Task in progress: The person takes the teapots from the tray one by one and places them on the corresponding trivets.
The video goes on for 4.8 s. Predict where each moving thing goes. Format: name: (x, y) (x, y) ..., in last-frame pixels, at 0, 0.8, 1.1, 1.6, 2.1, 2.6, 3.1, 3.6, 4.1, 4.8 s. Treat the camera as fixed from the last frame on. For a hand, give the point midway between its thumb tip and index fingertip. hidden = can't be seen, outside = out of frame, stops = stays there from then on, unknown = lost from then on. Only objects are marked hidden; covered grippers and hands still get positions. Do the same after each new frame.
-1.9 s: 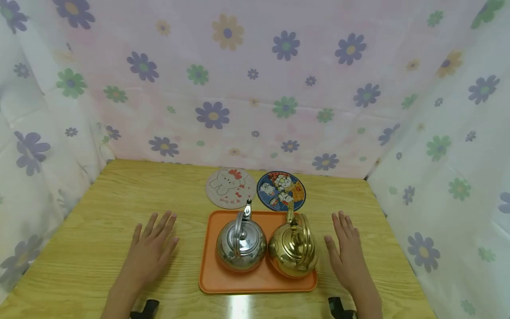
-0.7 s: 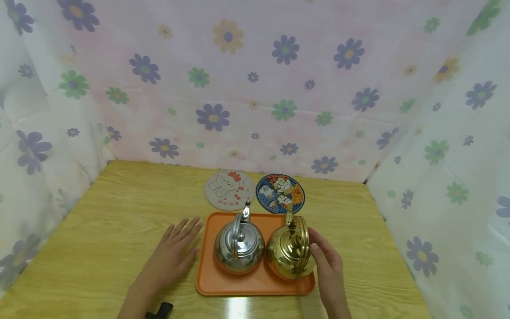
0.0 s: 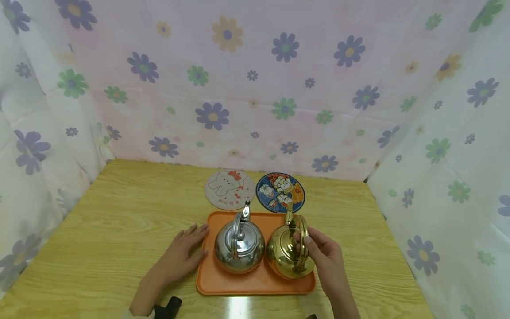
gold teapot: (290, 251) (290, 247) (289, 245) (289, 236) (288, 227) (288, 225) (288, 224) (288, 224) (289, 222) (286, 215)
right hand: (299, 231) (293, 231) (292, 227) (292, 218) (290, 209) (289, 207) (290, 206) (290, 205) (291, 205) (288, 197)

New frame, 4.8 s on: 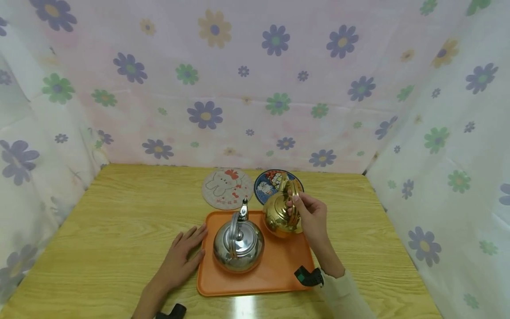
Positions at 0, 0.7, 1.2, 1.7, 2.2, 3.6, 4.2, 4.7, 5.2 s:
gold teapot: (284, 213) (283, 209) (282, 207) (282, 207) (282, 207) (280, 204) stops
right hand: (286, 194) (284, 189) (284, 187) (285, 186) (285, 188) (284, 181) stops

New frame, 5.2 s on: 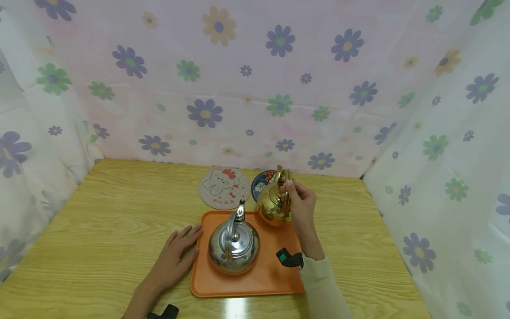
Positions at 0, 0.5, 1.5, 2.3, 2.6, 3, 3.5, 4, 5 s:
gold teapot: (276, 203) (275, 200) (275, 194) (276, 190) stops
right hand: (281, 179) (279, 177) (279, 172) (280, 170) (280, 169) (280, 168) (279, 167) stops

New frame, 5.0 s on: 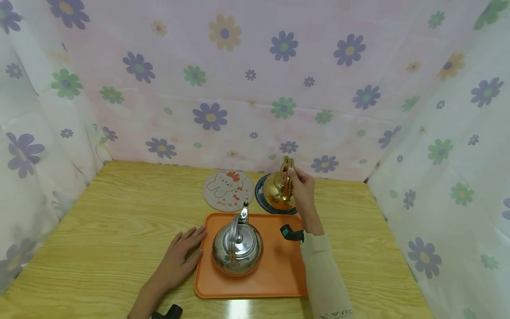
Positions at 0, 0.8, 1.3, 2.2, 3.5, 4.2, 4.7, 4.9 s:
right hand: (282, 166) (285, 172) (289, 177) (293, 197) (270, 220) (252, 235) (239, 233) (237, 231)

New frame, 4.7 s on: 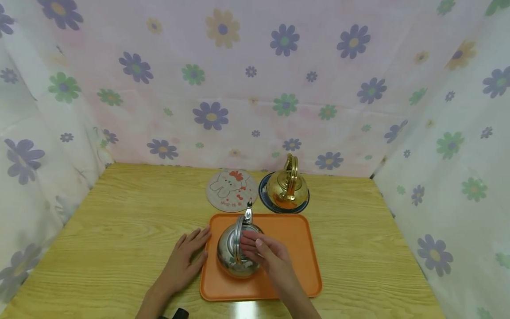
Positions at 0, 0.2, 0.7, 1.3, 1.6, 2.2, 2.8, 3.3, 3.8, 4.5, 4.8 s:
silver teapot: (241, 249) (241, 249) (241, 249) (241, 249) (241, 249) (240, 248) (240, 242) (240, 238) (240, 234) stops
right hand: (243, 235) (241, 233) (229, 231) (229, 233) (231, 233) (232, 234) (231, 228) (231, 224) (232, 219) stops

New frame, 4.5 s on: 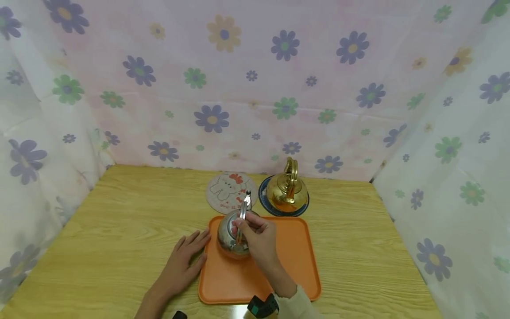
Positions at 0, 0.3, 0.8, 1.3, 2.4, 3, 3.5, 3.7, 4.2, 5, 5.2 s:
silver teapot: (239, 233) (238, 233) (238, 231) (235, 228) (236, 223) (239, 218) (239, 214) (239, 212) (240, 211) (240, 206) (239, 205)
right hand: (231, 218) (230, 217) (229, 215) (225, 215) (230, 211) (231, 206) (231, 202) (233, 200) (234, 196) (235, 190) (235, 188)

